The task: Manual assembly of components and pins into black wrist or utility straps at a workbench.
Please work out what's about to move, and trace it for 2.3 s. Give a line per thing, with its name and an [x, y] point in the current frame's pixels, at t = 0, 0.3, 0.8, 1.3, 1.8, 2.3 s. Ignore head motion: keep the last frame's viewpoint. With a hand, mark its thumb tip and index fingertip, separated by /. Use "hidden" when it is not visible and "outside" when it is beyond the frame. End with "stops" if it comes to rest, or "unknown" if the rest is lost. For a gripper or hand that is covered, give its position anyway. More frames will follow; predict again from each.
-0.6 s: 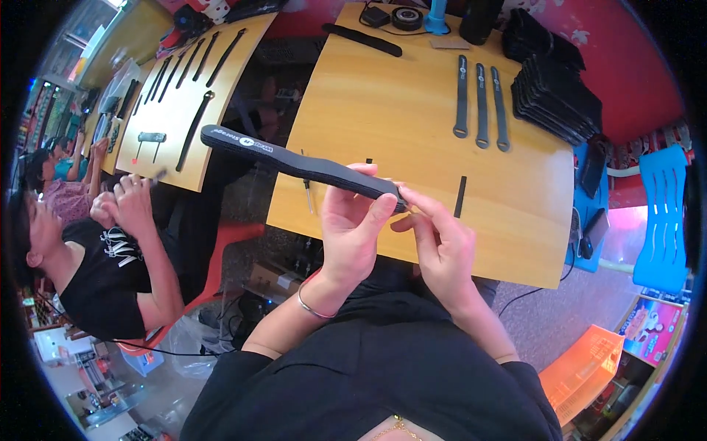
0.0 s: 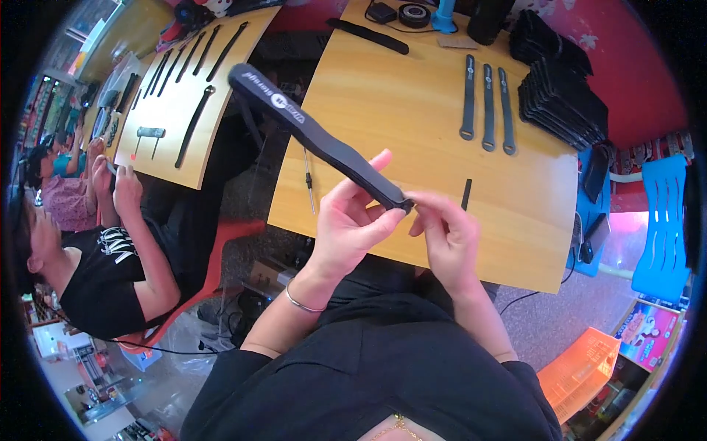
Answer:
bundle of black logo straps: [323, 143] [329, 142] [345, 155] [418, 180] [413, 161] [446, 234]
left hand: [402, 210]/[386, 153] [392, 225]/[395, 174] [391, 217]/[398, 186] [393, 259]/[419, 233] [400, 223]/[416, 202] [397, 270]/[398, 274]
right hand: [423, 207]/[412, 192] [425, 212]/[414, 197] [398, 231]/[401, 207] [420, 230]/[420, 224] [402, 247]/[405, 227] [563, 183]/[560, 179]

